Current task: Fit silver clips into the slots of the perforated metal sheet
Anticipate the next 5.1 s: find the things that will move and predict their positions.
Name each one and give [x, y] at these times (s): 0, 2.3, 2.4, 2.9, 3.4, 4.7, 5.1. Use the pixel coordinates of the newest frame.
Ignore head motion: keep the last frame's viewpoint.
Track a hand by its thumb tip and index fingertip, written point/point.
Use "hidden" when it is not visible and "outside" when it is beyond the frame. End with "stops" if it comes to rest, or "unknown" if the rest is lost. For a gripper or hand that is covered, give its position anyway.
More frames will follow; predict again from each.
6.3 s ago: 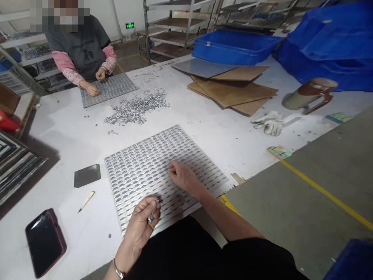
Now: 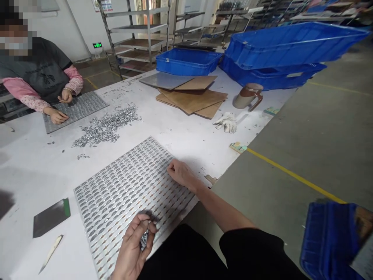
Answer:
handful of small silver clips: [144, 239] [150, 244] [150, 244] [150, 245] [151, 237] outside outside
left hand: [147, 220]/[149, 220] [146, 218]/[154, 227] [149, 221]/[149, 222] [154, 224]/[156, 229] [155, 222]/[156, 221] outside/[107, 265] outside
right hand: [171, 170]/[171, 170] [157, 234]/[157, 238] [157, 230]/[158, 237] [159, 225]/[156, 227] [180, 161]/[177, 162] outside outside

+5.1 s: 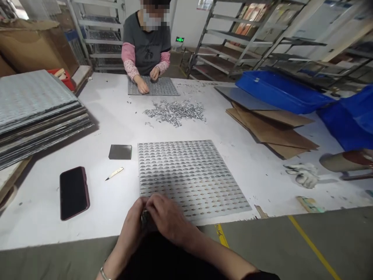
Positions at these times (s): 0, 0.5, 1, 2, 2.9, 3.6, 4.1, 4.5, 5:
handful of small silver clips: [144, 217] [136, 218] [129, 218] hidden [130, 210] [141, 205] [137, 204] [146, 202] [149, 202]
left hand: [145, 200]/[152, 205] [148, 219]/[145, 228] [132, 204]/[135, 202] [136, 200]/[149, 199] [141, 206]/[141, 205] [151, 201]/[148, 205] [146, 198]/[146, 202] [151, 198]/[153, 198] [158, 199]/[157, 201]
right hand: [151, 207]/[149, 210] [151, 221]/[146, 220] [146, 190]/[145, 193] [144, 214]/[138, 216] [154, 190]/[154, 191] [154, 203]/[154, 201] [160, 186]/[159, 188] [159, 199]/[157, 197] [166, 200]/[160, 195]

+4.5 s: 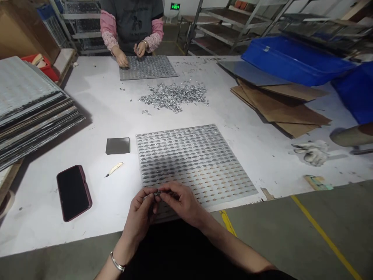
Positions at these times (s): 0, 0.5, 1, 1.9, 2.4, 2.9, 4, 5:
handful of small silver clips: [148, 198] [151, 198] [150, 209] [154, 209] [159, 213] [156, 210] [175, 218] [167, 210]
left hand: [153, 194]/[155, 192] [160, 193]/[159, 195] [156, 193]/[155, 200] [159, 192]/[158, 199] [163, 195]/[162, 201] [160, 193]/[160, 198] [175, 194]/[181, 195] [172, 192]/[172, 201]
right hand: [162, 194]/[159, 192] [169, 193]/[162, 188] [168, 177]/[167, 174] [175, 175]/[170, 173] [177, 172]/[175, 173] [172, 169]/[174, 173] [179, 211]/[175, 214] [187, 177]/[184, 179]

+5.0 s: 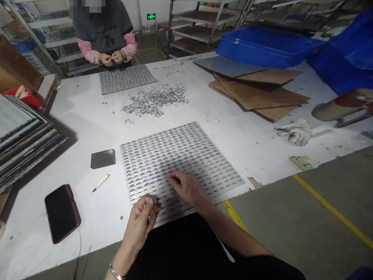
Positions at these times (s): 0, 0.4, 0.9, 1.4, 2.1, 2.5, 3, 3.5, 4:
handful of small silver clips: [149, 217] [147, 219] [144, 222] [148, 221] [144, 224] [162, 222] [166, 215] [157, 213] [158, 213]
left hand: [153, 199]/[155, 208] [152, 200]/[154, 208] [148, 202]/[149, 211] [146, 199]/[156, 207] [143, 202]/[150, 211] [155, 195]/[166, 197] [170, 198]/[171, 204] [162, 199]/[164, 197] [164, 197]/[164, 199]
right hand: [170, 180]/[168, 182] [168, 176]/[167, 177] [152, 182]/[155, 186] [154, 197]/[152, 200] [151, 194]/[148, 190] [162, 214]/[164, 221] [175, 200]/[172, 201] [171, 198]/[168, 199] [175, 173]/[175, 177]

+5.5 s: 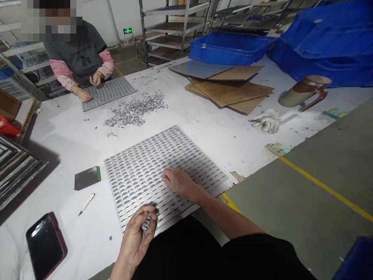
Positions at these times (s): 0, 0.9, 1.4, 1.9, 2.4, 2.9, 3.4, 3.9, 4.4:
handful of small silver clips: hidden [156, 225] [157, 221] [154, 220] [166, 218] [158, 212] [162, 215] [157, 215] [168, 210]
right hand: [164, 178]/[165, 180] [164, 210]/[161, 212] [175, 173]/[173, 176] [173, 174]/[172, 171] [172, 206]/[172, 206] [168, 204]/[166, 204] [181, 172]/[179, 176] [179, 171]/[178, 174] [179, 191]/[177, 191]

